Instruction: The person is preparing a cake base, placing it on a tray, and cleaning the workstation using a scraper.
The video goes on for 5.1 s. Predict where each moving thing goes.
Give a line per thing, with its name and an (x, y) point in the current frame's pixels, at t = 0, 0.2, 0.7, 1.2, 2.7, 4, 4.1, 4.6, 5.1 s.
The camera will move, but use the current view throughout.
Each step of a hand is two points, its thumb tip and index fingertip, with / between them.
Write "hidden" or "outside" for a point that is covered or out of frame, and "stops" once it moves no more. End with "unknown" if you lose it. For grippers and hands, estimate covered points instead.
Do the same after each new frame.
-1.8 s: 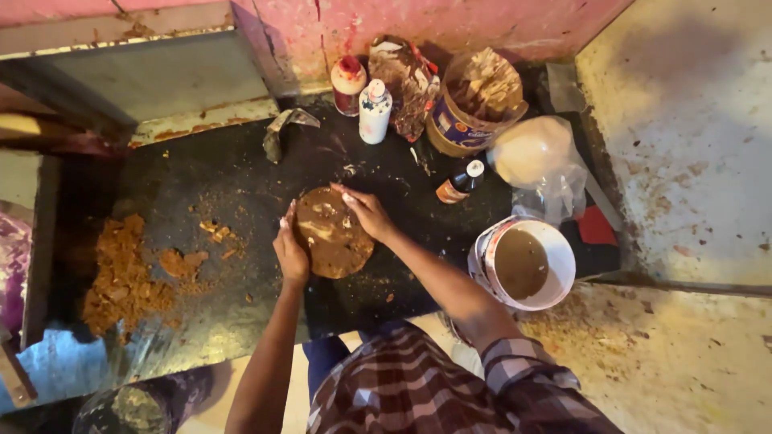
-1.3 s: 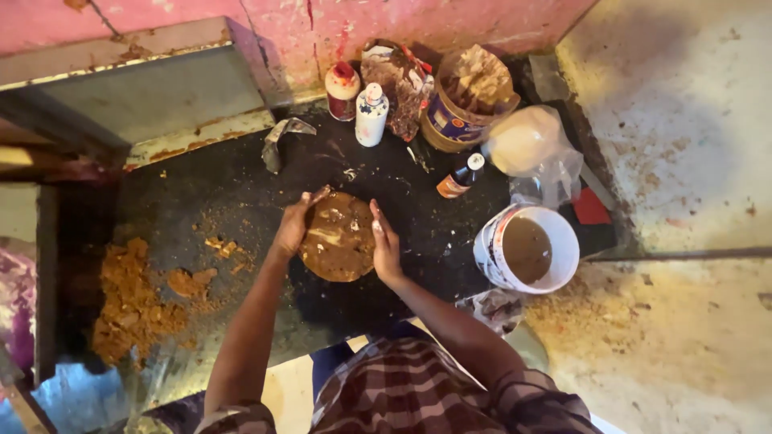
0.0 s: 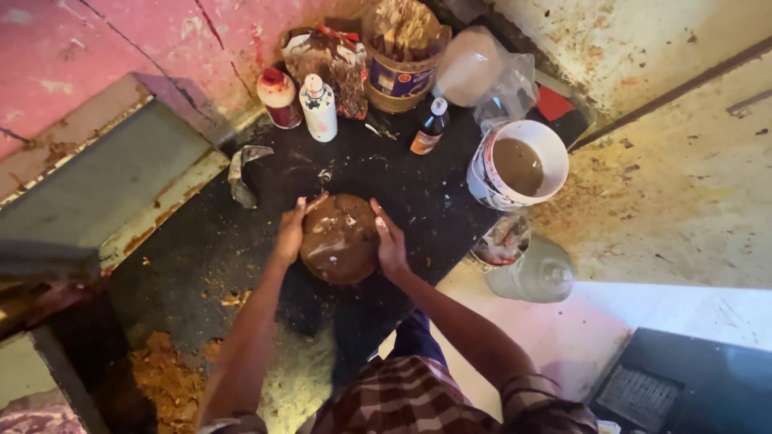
left hand: (300, 200)/(319, 206) (309, 203)/(323, 214) (373, 239)/(358, 208) (282, 249)/(291, 222) (327, 295)/(307, 279) (342, 299)/(317, 280) (337, 302)/(315, 279) (345, 248)/(318, 228) (280, 262)/(277, 238)
right hand: (379, 218)/(374, 202) (371, 206)/(361, 193) (531, 134)/(526, 133) (530, 120)/(540, 126) (506, 158)/(504, 155) (315, 273)/(312, 277) (306, 255)/(297, 251) (472, 165)/(452, 143) (534, 131)/(540, 141)

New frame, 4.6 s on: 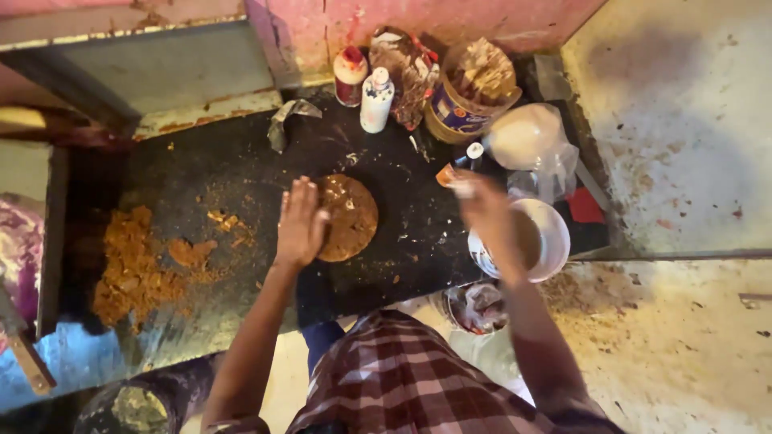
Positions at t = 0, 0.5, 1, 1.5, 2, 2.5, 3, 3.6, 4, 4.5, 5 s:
round brown cake base: (338, 218) (338, 218) (338, 218) (338, 218) (334, 217) (335, 213) (327, 216) (313, 223) (313, 225) (312, 226) (313, 233)
left hand: (322, 211)/(310, 183) (264, 192)/(275, 175) (289, 176)/(313, 175) (280, 170)/(305, 168) (294, 175)/(315, 176) (318, 148)/(335, 157) (312, 157)/(333, 171) (296, 164)/(318, 173) (296, 166)/(317, 177) (271, 171)/(295, 176) (250, 231)/(262, 212)
right hand: (465, 201)/(459, 175) (541, 207)/(541, 218) (323, 162)/(323, 168) (354, 184)/(352, 174) (359, 193)/(363, 176) (373, 191)/(373, 176) (357, 203)/(363, 188) (340, 214)/(351, 198) (345, 210)/(356, 193) (337, 190)/(335, 175) (324, 191)/(314, 181)

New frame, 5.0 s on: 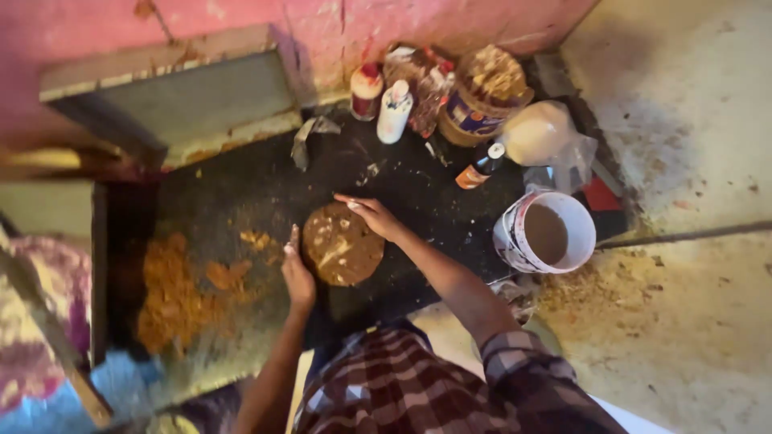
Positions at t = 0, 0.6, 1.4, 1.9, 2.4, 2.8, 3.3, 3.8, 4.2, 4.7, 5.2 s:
left hand: (289, 246)/(297, 227) (313, 263)/(303, 246) (293, 226)/(286, 211) (299, 198)/(313, 193) (309, 194)/(327, 197) (313, 195)/(330, 197) (295, 235)/(294, 218) (303, 259)/(293, 242) (307, 252)/(296, 240) (303, 239)/(297, 224) (295, 230)/(295, 214)
right hand: (355, 201)/(343, 193) (348, 204)/(333, 203) (333, 192)/(318, 187) (372, 178)/(360, 169) (374, 226)/(377, 208) (362, 242)/(380, 228) (361, 203)/(353, 190) (348, 192)/(333, 188) (332, 189)/(316, 186) (315, 210)/(304, 214) (319, 197)/(306, 201)

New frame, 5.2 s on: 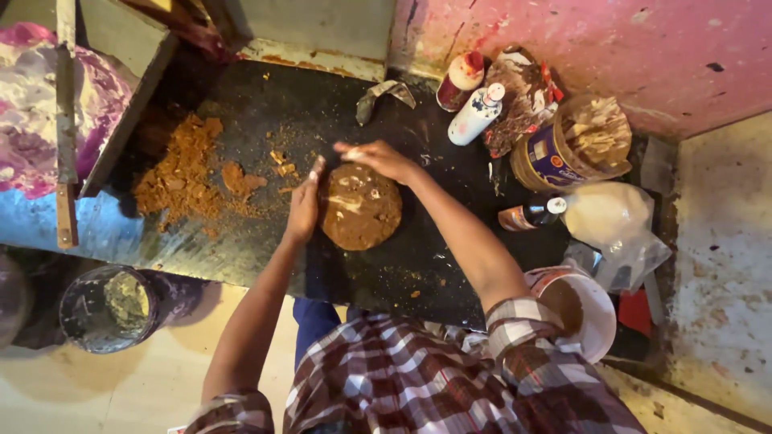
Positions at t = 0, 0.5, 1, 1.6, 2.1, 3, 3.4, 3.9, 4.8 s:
left hand: (313, 175)/(323, 162) (328, 166)/(341, 160) (335, 155)/(351, 154) (343, 152)/(359, 153) (321, 164)/(335, 153) (311, 187)/(315, 169) (303, 199)/(305, 180) (301, 201)/(296, 177) (331, 200)/(328, 167)
right hand: (353, 157)/(339, 155) (400, 174)/(390, 160) (401, 210)/(411, 195) (378, 232)/(404, 233) (419, 226)/(433, 214) (383, 180)/(375, 165) (384, 180)/(378, 166) (408, 198)/(410, 181) (391, 198)/(396, 183)

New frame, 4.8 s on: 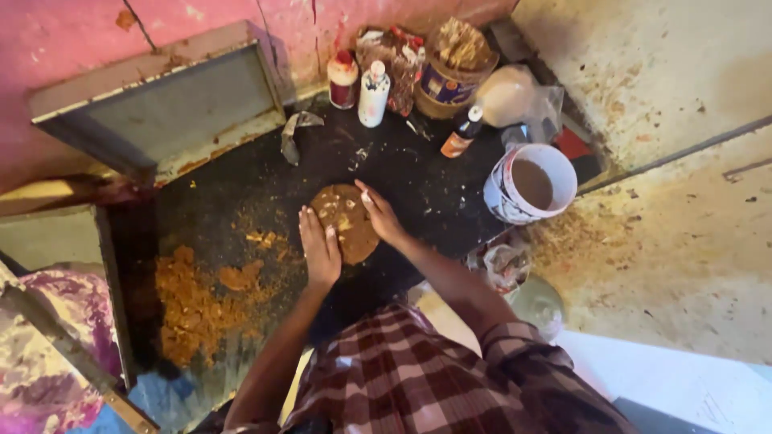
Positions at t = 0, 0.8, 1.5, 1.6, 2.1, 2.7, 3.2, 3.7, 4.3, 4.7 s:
left hand: (329, 231)/(307, 211) (293, 222)/(299, 205) (303, 205)/(312, 194) (304, 201)/(318, 194) (303, 196)/(322, 194) (301, 181)/(319, 182) (316, 170)/(334, 176) (286, 219)/(299, 204) (293, 194)/(308, 200) (286, 217)/(297, 201)
right hand: (368, 196)/(361, 185) (351, 180)/(339, 171) (335, 181)/(322, 185) (335, 181)/(322, 186) (350, 182)/(335, 183) (355, 172)/(344, 160) (369, 209)/(380, 195) (350, 183)/(339, 174) (364, 212)/(366, 194) (364, 207)/(363, 189)

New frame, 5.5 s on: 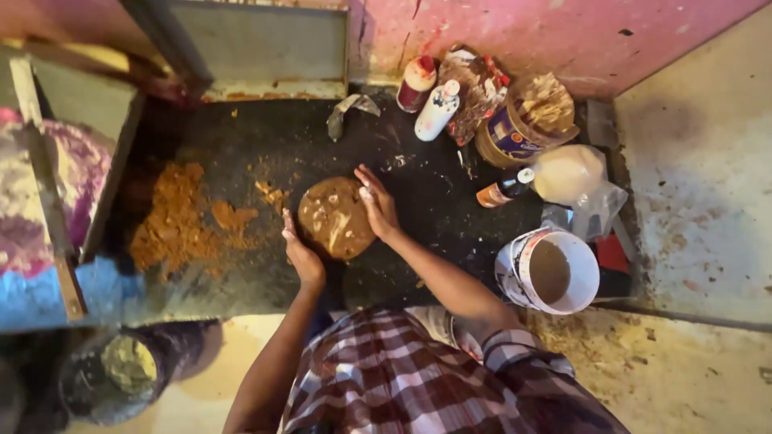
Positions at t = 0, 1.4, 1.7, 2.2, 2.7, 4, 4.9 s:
left hand: (288, 229)/(291, 209) (313, 252)/(297, 239) (306, 253)/(291, 234) (291, 239)/(281, 223) (315, 185)/(320, 195) (314, 169)/(322, 185) (265, 153)/(291, 159)
right hand: (363, 188)/(357, 170) (349, 184)/(334, 177) (345, 180)/(330, 174) (362, 162)/(353, 156) (362, 172)/(362, 190) (352, 178)/(349, 184) (393, 180)/(393, 173)

